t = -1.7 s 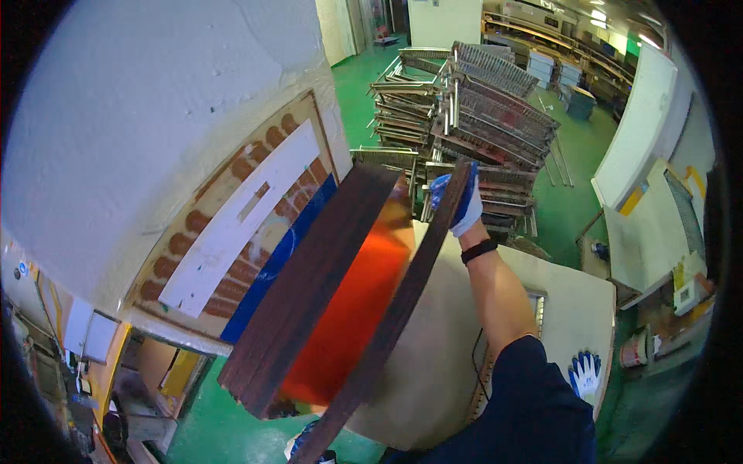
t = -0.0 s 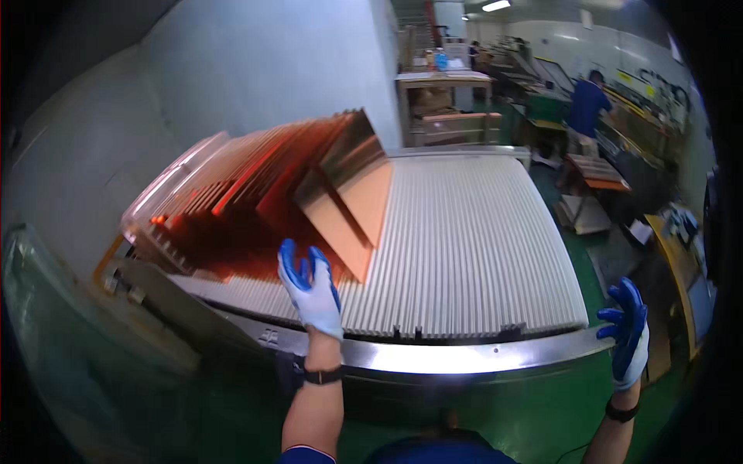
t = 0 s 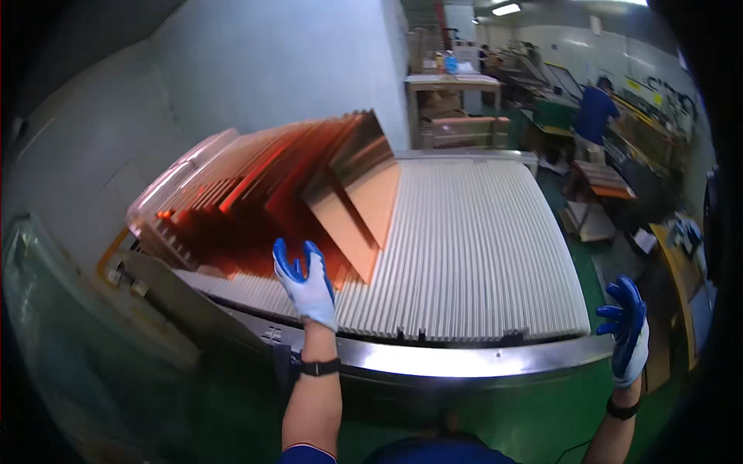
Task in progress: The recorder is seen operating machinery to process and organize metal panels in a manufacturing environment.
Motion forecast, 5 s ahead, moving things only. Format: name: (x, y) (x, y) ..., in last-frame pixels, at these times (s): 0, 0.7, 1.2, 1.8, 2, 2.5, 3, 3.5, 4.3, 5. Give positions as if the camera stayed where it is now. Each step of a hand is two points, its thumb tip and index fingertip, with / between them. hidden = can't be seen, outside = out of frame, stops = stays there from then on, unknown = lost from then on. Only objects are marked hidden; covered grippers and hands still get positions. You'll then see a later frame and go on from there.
bundle of copper panels: (354, 200) (354, 181) (369, 156) (371, 155) (365, 162) (459, 250) (457, 251) (457, 247) (458, 242) (479, 261)
small batch of copper panels: hidden hidden (304, 165) (304, 165) (304, 165) (304, 165) (310, 172) (321, 169) hidden hidden
small batch of copper panels: hidden hidden hidden hidden hidden hidden hidden (263, 162) (263, 162) (291, 174)
left hand: (313, 252)/(280, 243) (338, 194)/(295, 199) (366, 178)/(324, 170) (340, 164)/(332, 165) (328, 191)/(318, 186) (262, 222)/(236, 218) (287, 192)/(253, 195) (303, 186)/(297, 185) (274, 214)/(252, 203) (238, 199)/(229, 199)
right hand: (644, 303)/(625, 278) (569, 224)/(549, 214) (539, 254)/(531, 236) (559, 239)/(549, 226) (536, 196)/(528, 187) (549, 155)/(533, 162) (550, 157)/(537, 162) (544, 157)/(527, 153) (548, 159)/(537, 161) (554, 160)/(537, 161)

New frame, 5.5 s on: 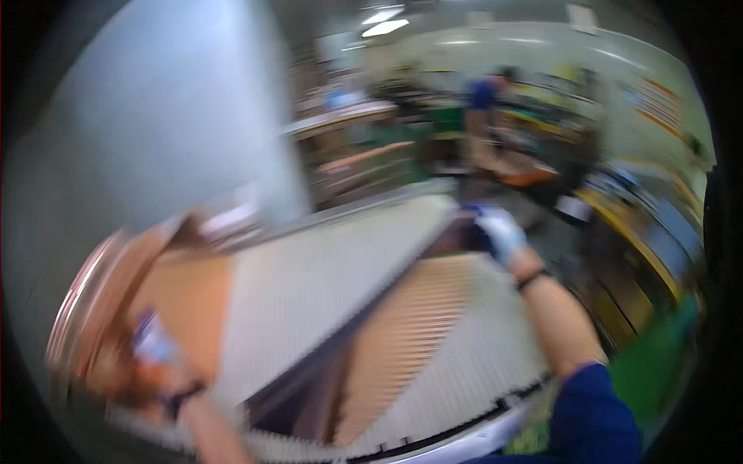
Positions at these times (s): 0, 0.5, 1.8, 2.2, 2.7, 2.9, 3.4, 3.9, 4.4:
bundle of copper panels: (377, 331) (411, 275) (419, 332) (415, 334) (408, 302) (391, 315) (412, 321) (393, 298) (357, 330)
small batch of copper panels: hidden hidden (157, 321) (161, 319) (153, 307) (151, 302) (156, 295) (216, 254) hidden
right hand: (477, 216)/(468, 214) (433, 203)/(435, 203) (500, 200)/(474, 200) (506, 210)/(484, 207) (483, 216)/(464, 211) (487, 217)/(464, 213) (500, 207)/(466, 207) (462, 209)/(456, 209) (470, 211)/(457, 208)

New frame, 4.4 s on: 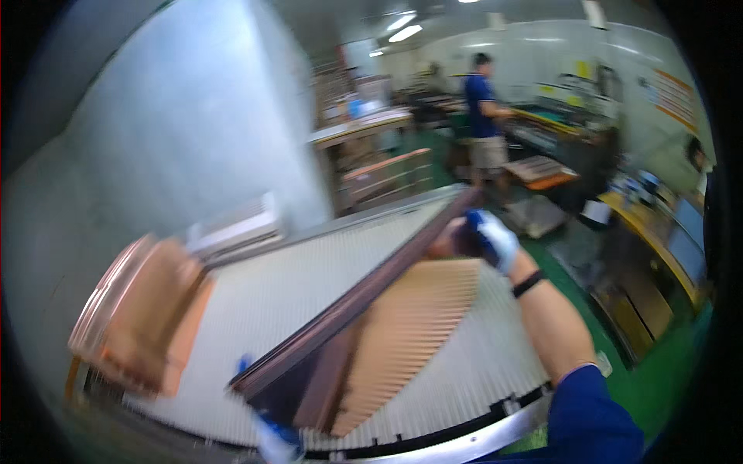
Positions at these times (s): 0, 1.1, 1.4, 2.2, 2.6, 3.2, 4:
bundle of copper panels: (366, 325) (450, 315) (468, 324) (469, 320) (425, 314) (385, 309) (393, 301)
small batch of copper panels: (163, 313) (154, 310) (175, 297) (160, 286) (188, 282) hidden hidden
left hand: (260, 393)/(277, 370) (115, 342)/(114, 336) (131, 318)/(132, 312) (141, 278)/(140, 284) (161, 281)/(168, 285) (270, 390)/(275, 363) (286, 370)/(285, 358)
right hand: (488, 217)/(476, 214) (509, 211)/(492, 205) (519, 209)/(499, 204) (521, 205)/(502, 201) (518, 206)/(501, 202) (482, 213)/(471, 213) (486, 206)/(477, 210)

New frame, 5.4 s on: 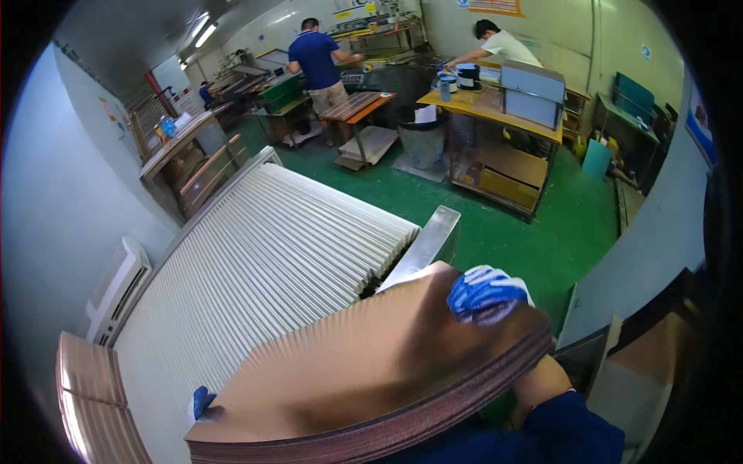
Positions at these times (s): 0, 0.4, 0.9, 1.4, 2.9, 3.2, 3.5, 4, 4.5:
bundle of copper panels: (366, 377) (380, 380) (369, 367) (362, 344) (619, 358) (650, 376) (660, 365) (668, 363) (666, 353)
left hand: (208, 419)/(204, 397) (204, 424)/(224, 415) (195, 378)/(204, 372) (226, 333)/(240, 336) (523, 370)/(527, 351) (573, 363)/(575, 356) (595, 365)/(599, 354) (603, 362)/(608, 354) (621, 360)/(617, 350)
right hand: (477, 315)/(465, 299) (476, 345)/(470, 327) (455, 392)/(452, 382) (425, 422)/(412, 415) (662, 378)/(652, 378) unknown

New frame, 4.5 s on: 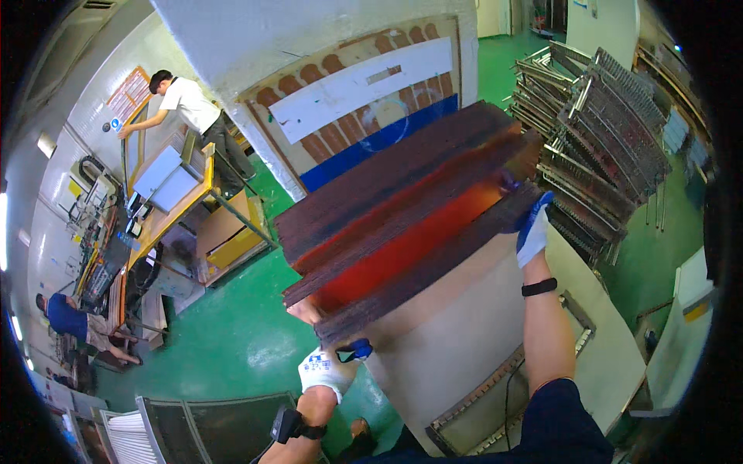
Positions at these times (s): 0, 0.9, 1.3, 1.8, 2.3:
bundle of copper panels: (430, 278) (418, 281) (388, 293) hidden hidden
left hand: (363, 353)/(351, 345) (374, 360)/(342, 331) outside/(312, 458) outside unknown
right hand: (545, 195)/(524, 183) (518, 210)/(525, 200) (321, 430)/(314, 431) outside outside

